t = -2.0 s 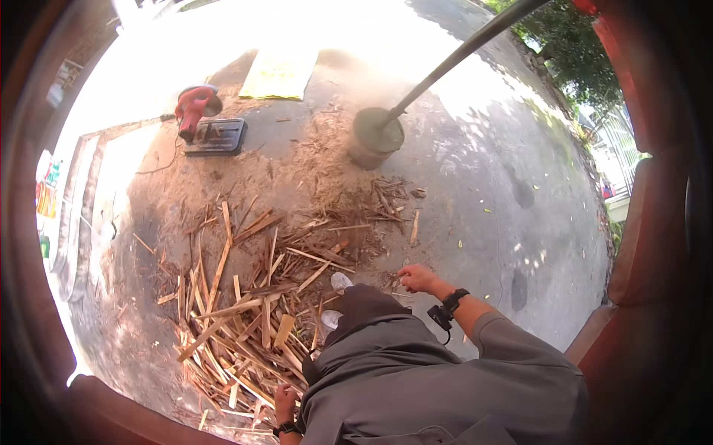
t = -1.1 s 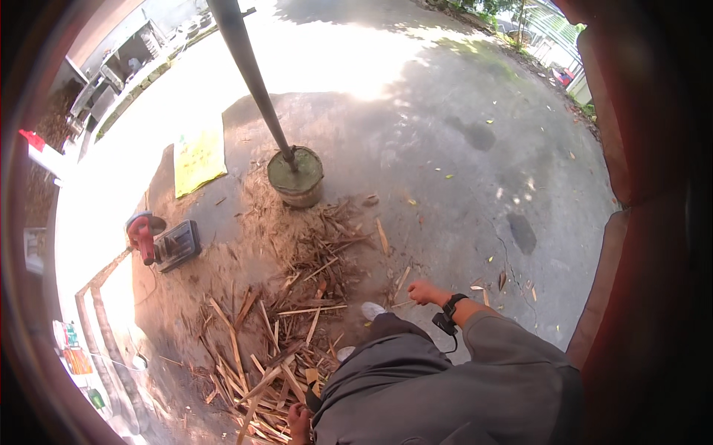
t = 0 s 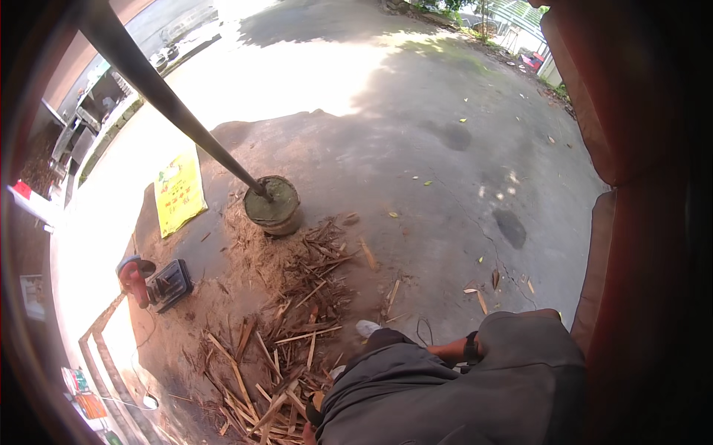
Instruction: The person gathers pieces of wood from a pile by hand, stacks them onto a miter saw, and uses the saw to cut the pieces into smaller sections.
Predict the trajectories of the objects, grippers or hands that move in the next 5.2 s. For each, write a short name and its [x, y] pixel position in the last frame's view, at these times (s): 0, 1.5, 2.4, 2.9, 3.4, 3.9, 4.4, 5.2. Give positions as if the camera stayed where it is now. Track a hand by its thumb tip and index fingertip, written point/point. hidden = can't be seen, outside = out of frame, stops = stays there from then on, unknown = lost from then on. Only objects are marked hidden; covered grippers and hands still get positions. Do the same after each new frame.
left hand: [314, 411]/[311, 407] [312, 391]/[308, 387] [324, 395]/[320, 391] [353, 414]/[348, 411] [388, 400]/[387, 400] [373, 403]/[377, 403] [369, 430]/[380, 426] [328, 385]/[337, 372]
right hand: [428, 361]/[429, 361] [425, 355]/[426, 354] [431, 339]/[432, 338] [440, 306]/[442, 305] [404, 285]/[405, 282] [362, 321]/[367, 303] [332, 330]/[330, 329] [242, 313]/[251, 315]

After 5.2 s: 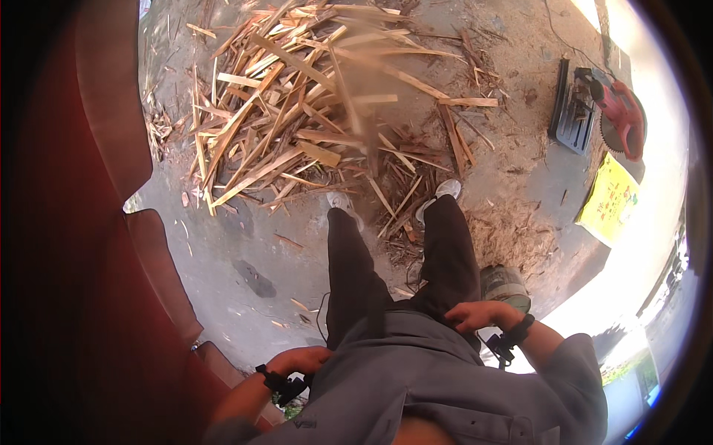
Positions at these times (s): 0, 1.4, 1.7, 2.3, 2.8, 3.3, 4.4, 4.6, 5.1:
bunch of dark bark-covered sticks: [414, 152] [369, 128] [357, 111] [390, 85] [440, 120] [446, 132] [425, 127] stops
long rough brown wood strip: hidden [337, 194] [334, 161] [316, 160] [319, 168] [353, 156] [404, 158] [403, 160] [397, 164]
long pale wood strip: hidden [381, 82] [381, 82] [381, 82] [381, 82] [381, 82] [381, 82] [402, 78] [387, 64]
left hand: [331, 371]/[337, 368] [324, 190]/[327, 183] [322, 162]/[322, 158] [324, 156]/[330, 143] [324, 168]/[328, 156] [368, 155]/[376, 144] [445, 152]/[442, 152] [441, 153]/[444, 148] [437, 156]/[444, 148]
right hand: [452, 327]/[444, 324] [375, 128]/[379, 120] [359, 112]/[364, 97] [396, 76]/[396, 70] [453, 118]/[453, 110] [452, 135]/[467, 116] [466, 91]/[460, 80] [482, 101]/[481, 95] [418, 81]/[417, 60]

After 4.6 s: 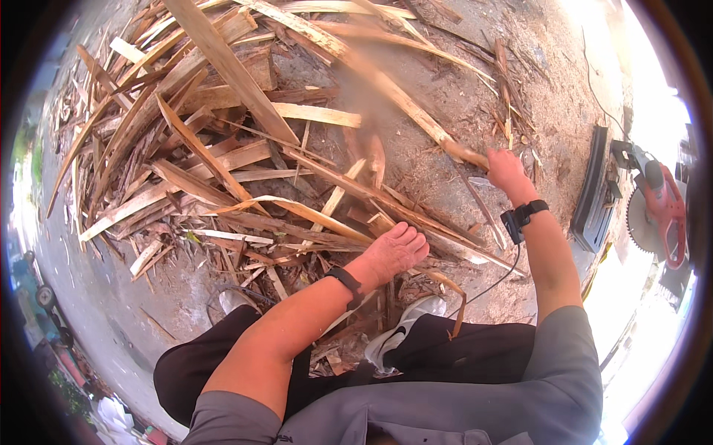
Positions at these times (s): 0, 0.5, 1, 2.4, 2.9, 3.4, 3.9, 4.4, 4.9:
bunch of dark bark-covered sticks: [407, 214] [407, 214] [407, 214] [382, 225] [476, 208] [483, 196] stops
long rough brown wood strip: [334, 241] [325, 246] [320, 243] [349, 267] [439, 239] [389, 226] stops
long pale wood strip: [373, 78] [346, 58] [475, 86] [328, 242] [428, 221] [456, 214] stops
bunch of short wood scraps: hidden hidden hidden hidden hidden hidden [351, 285] [359, 212] [226, 200]
left hand: [409, 255]/[416, 248] [400, 260]/[416, 247] [388, 256]/[405, 243] [379, 276]/[403, 271] [509, 251]/[528, 241] [430, 216]/[458, 192] [327, 259]/[338, 254] [275, 254]/[289, 236] [217, 278]/[206, 263]
right hand: [490, 169]/[489, 159] [392, 114]/[401, 77] [478, 153]/[482, 130] [408, 273]/[395, 240] [519, 248]/[507, 222] [510, 211]/[509, 181] [352, 300]/[368, 281] [348, 240]/[347, 218] [212, 206]/[229, 172]

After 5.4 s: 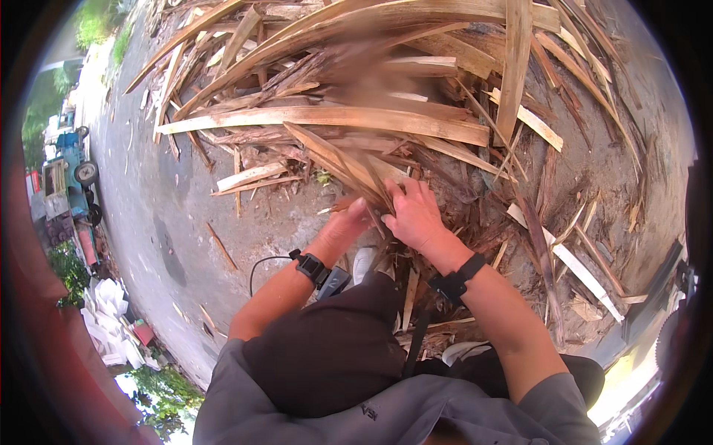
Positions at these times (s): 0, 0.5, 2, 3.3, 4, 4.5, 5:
bunch of short wood scraps: [368, 184] [363, 177] [597, 297] [584, 276] hidden hidden hidden
long tapered light plank: [323, 116] [323, 116] [323, 116] [323, 116] [293, 132] [280, 134] [269, 175]
short pale wood slat: [252, 176] [252, 176] [252, 176] [252, 176] [252, 176] [252, 177] [266, 195]
left hand: [365, 202]/[374, 190] [385, 213]/[387, 192] [606, 326]/[595, 318] [306, 196]/[307, 150] [314, 165]/[320, 134] [279, 188]/[262, 153] [327, 222]/[325, 212]
right hand: [388, 222]/[391, 182] [379, 219]/[400, 164] [603, 309]/[608, 282] [576, 315]/[577, 292] [438, 176]/[428, 130] [391, 156]/[382, 128] [370, 192]/[369, 151]

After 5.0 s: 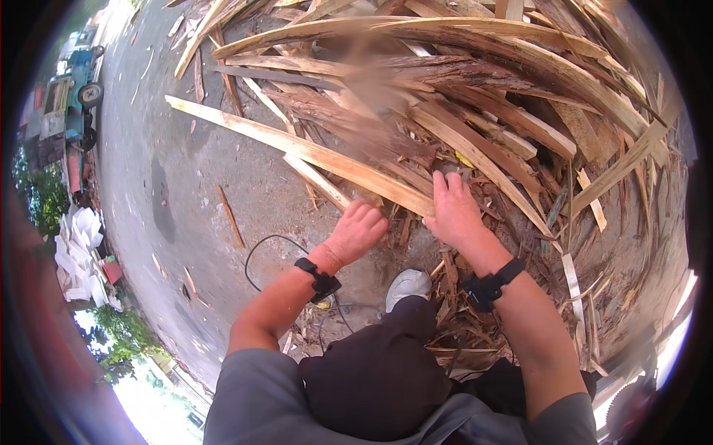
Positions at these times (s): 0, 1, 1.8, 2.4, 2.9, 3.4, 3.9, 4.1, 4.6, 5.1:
long tapered light plank: [312, 154] [317, 170] [324, 168] [400, 175] [509, 331] [518, 315] [523, 302] [515, 299] [492, 280] [493, 256]
short pale wood slat: [320, 184] [328, 199] hidden hidden hidden hidden hidden hidden hidden hidden
left hand: [375, 227]/[377, 218] [335, 184]/[350, 180] [364, 199]/[390, 188] [447, 293]/[459, 265] [522, 349]/[563, 300] [520, 312]/[552, 300] [533, 303]/[556, 293] [527, 307]/[557, 289] [514, 307]/[546, 291] [523, 282]/[535, 265]
right hand: [428, 210]/[441, 168] [374, 216]/[395, 176] [409, 243]/[419, 185] [511, 290]/[518, 239] [562, 383]/[578, 364] [570, 383]/[583, 373] [569, 377]/[582, 368] [559, 373]/[581, 364] [569, 368]/[583, 357] [588, 360]/[601, 345]

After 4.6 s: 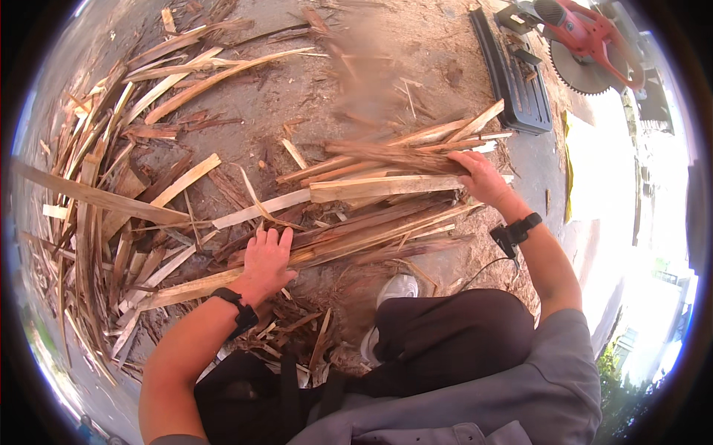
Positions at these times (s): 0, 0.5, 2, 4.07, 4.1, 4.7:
long tapered light plank: [323, 250] [308, 245] stops
bunch of broad bark-edged planks: hidden hidden hidden [249, 98] [266, 101] [413, 194]
short brown wood slab: hidden hidden [147, 336] [117, 306] [117, 298] [229, 145]
left hand: [296, 270]/[292, 227] [218, 284]/[210, 266] [149, 336]/[141, 327] [118, 324]/[109, 314] [116, 321]/[106, 308] [173, 183]/[182, 137]
right hand: [468, 179]/[456, 153] [480, 137]/[461, 116] [215, 236]/[191, 229] outside outside [509, 187]/[498, 166]

